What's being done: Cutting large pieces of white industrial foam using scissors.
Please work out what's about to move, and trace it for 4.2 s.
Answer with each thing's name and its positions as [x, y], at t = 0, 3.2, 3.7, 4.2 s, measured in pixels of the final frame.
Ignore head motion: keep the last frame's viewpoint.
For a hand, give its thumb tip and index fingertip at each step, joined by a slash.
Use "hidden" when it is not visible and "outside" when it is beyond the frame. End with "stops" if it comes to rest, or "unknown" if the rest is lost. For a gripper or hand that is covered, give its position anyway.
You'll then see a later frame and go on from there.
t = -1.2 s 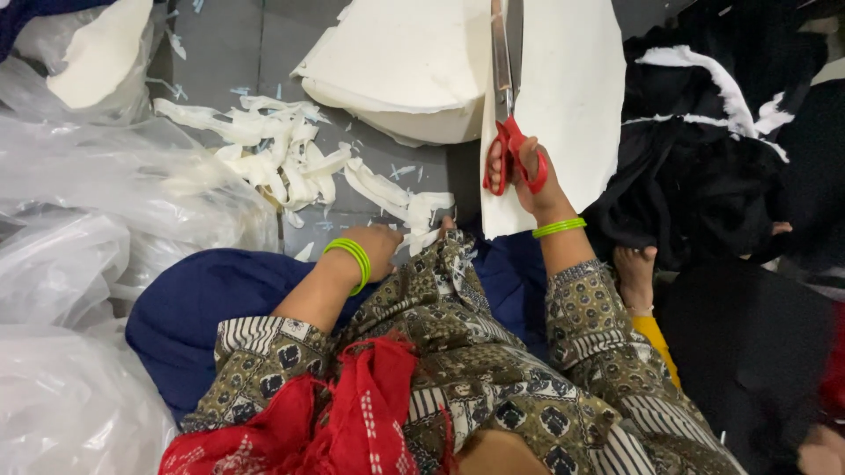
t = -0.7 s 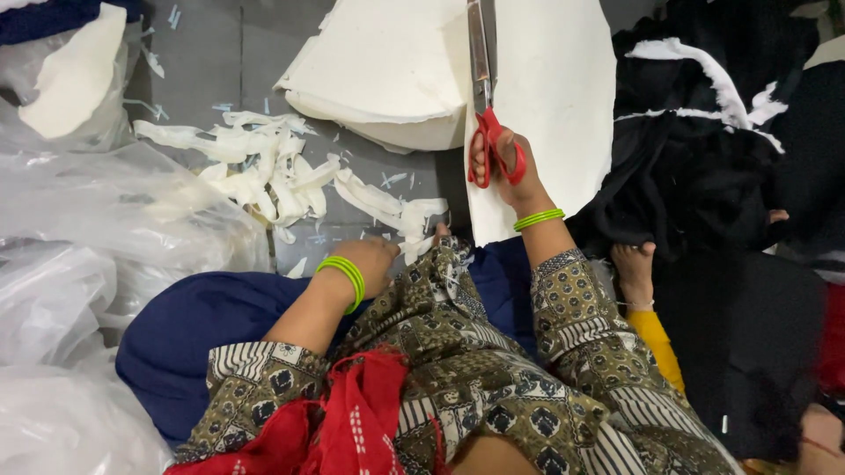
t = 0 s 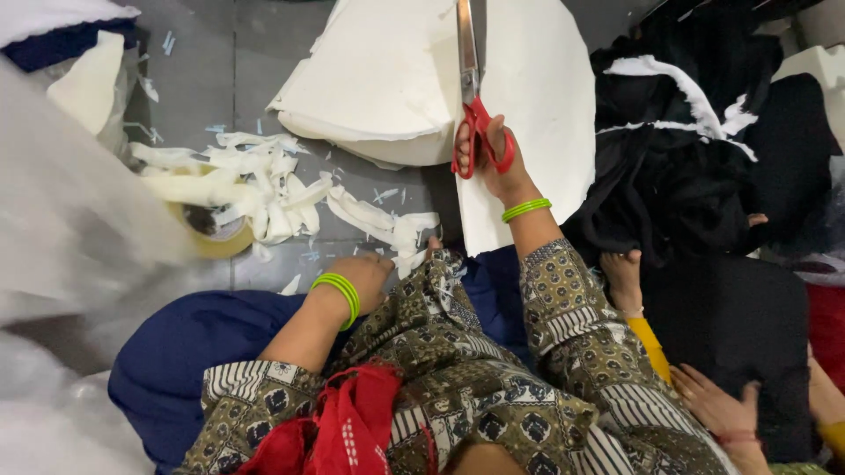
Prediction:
red-handled scissors: [474, 90] hidden [432, 245] [441, 262]
right hand: [505, 119]/[464, 138] [823, 280]/[837, 265] [481, 286]/[484, 237] [472, 314]/[471, 271]

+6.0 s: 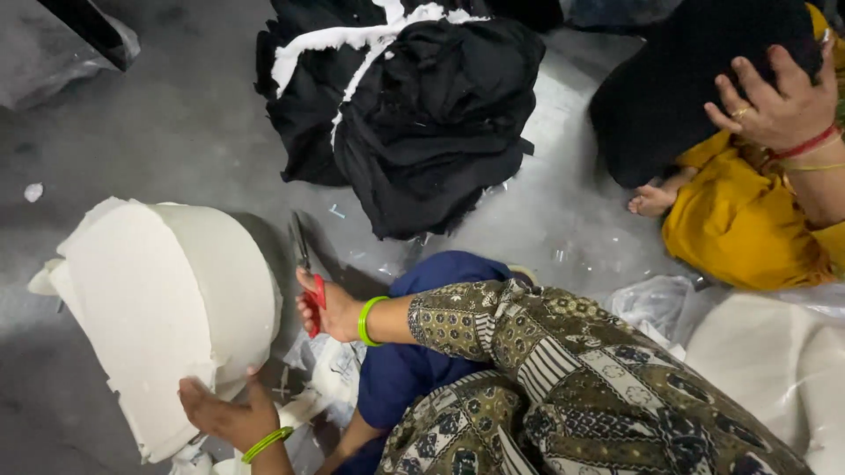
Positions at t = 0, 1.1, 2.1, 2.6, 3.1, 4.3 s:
red-handled scissors: [308, 272] [317, 280] [334, 219] [271, 284] [286, 281] [317, 266]
rounded white foam sheet: [156, 317] [156, 317] [196, 254] [180, 300] [62, 424] [38, 450]
left hand: [258, 369]/[186, 384] [172, 393]/[195, 378] [321, 313]/[249, 295] [243, 357]/[156, 374] [143, 470]/outside [141, 463]/outside
right hand: [302, 270]/[304, 301] [305, 276]/[315, 305] [323, 222]/[329, 226] [276, 328]/[278, 327] [276, 321]/[282, 320] [321, 270]/[326, 274]

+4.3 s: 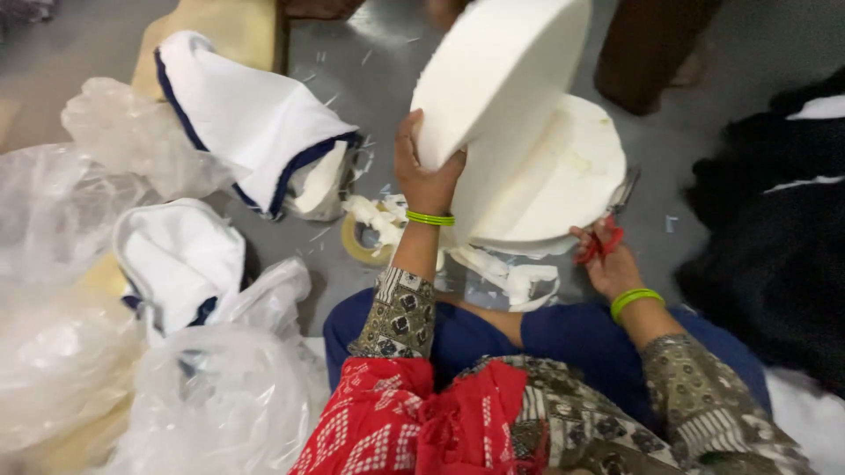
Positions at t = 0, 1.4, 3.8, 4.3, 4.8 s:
red-handled scissors: [611, 220] [614, 224] [560, 202] [576, 195] [582, 198]
rounded white foam sheet: [495, 79] [538, 140] hidden [464, 143] [481, 145]
left hand: [476, 153]/[432, 113] [518, 210]/[516, 227] unknown
right hand: [605, 225]/[601, 231] [604, 211]/[599, 221] [549, 197]/[543, 197] [558, 187]/[553, 190] [567, 190]/[563, 194]

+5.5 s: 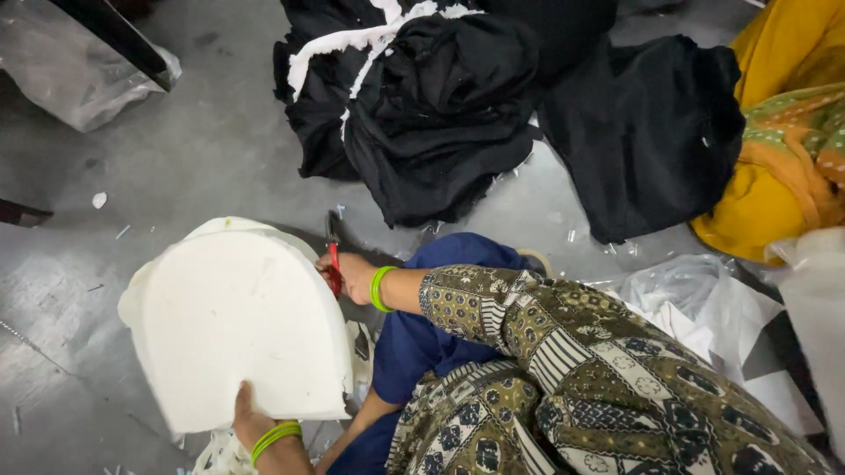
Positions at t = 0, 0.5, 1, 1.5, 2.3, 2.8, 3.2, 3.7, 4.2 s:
red-handled scissors: [333, 248] [329, 246] [351, 175] [339, 194] [325, 295] [322, 245] [347, 234] [338, 191] [342, 263]
rounded white foam sheet: [240, 330] [245, 334] [182, 289] [198, 282] [279, 290] [240, 314] [200, 317] [194, 236] [299, 225]
left hand: [243, 384]/[255, 374] [267, 377]/[247, 378] [345, 308]/[322, 298] [257, 359]/[231, 376] [320, 300]/[327, 306] [268, 322]/[270, 322] [223, 348]/[207, 346] [165, 314]/[156, 299] [338, 288]/[324, 294]
right hand: [318, 262]/[323, 266] [319, 263]/[322, 263] [340, 235]/[324, 233] [340, 246]/[321, 230] [384, 309]/[374, 300] [370, 273]/[364, 267] [375, 250]/[372, 247] [372, 226]/[365, 220] [386, 280]/[387, 281]

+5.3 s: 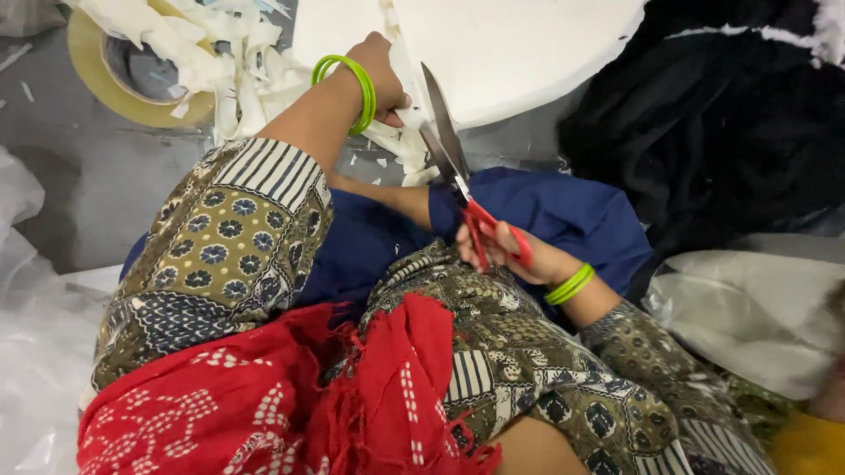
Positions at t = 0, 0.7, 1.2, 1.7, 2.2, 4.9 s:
red-handled scissors: [457, 181] [440, 174] [443, 184] [425, 144] [422, 132] [399, 66]
rounded white foam sheet: [495, 46] [500, 57] [508, 52] [504, 52] [503, 50] [424, 16]
left hand: [410, 96]/[391, 51] [406, 106]/[388, 69] [371, 84]/[372, 69] [371, 85]/[374, 66] [363, 87]/[365, 68] [142, 155]/[148, 128]
right hand: [503, 224]/[461, 239] [452, 214]/[445, 226] [494, 214]/[448, 235] [460, 170]/[430, 193] [440, 162]/[431, 180] [413, 77]/[411, 114]

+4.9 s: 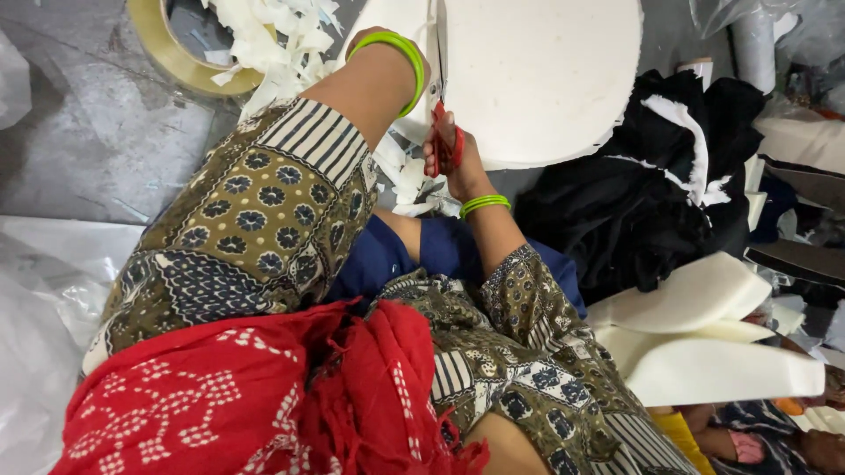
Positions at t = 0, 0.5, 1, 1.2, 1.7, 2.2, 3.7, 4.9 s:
red-handled scissors: [440, 95] [429, 113] [516, 145] [599, 157] [558, 186] [525, 190] hidden [550, 153]
rounded white foam sheet: [522, 73] [534, 63] [543, 56] [525, 26] [476, 1] [537, 51] [523, 96] outside
right hand: [450, 110]/[431, 140] [424, 140]/[422, 158] [518, 197]/[504, 196] [586, 199]/[559, 194] [557, 185]/[532, 181] [537, 189]/[511, 180] [583, 181]/[569, 143] [522, 172]/[524, 174]

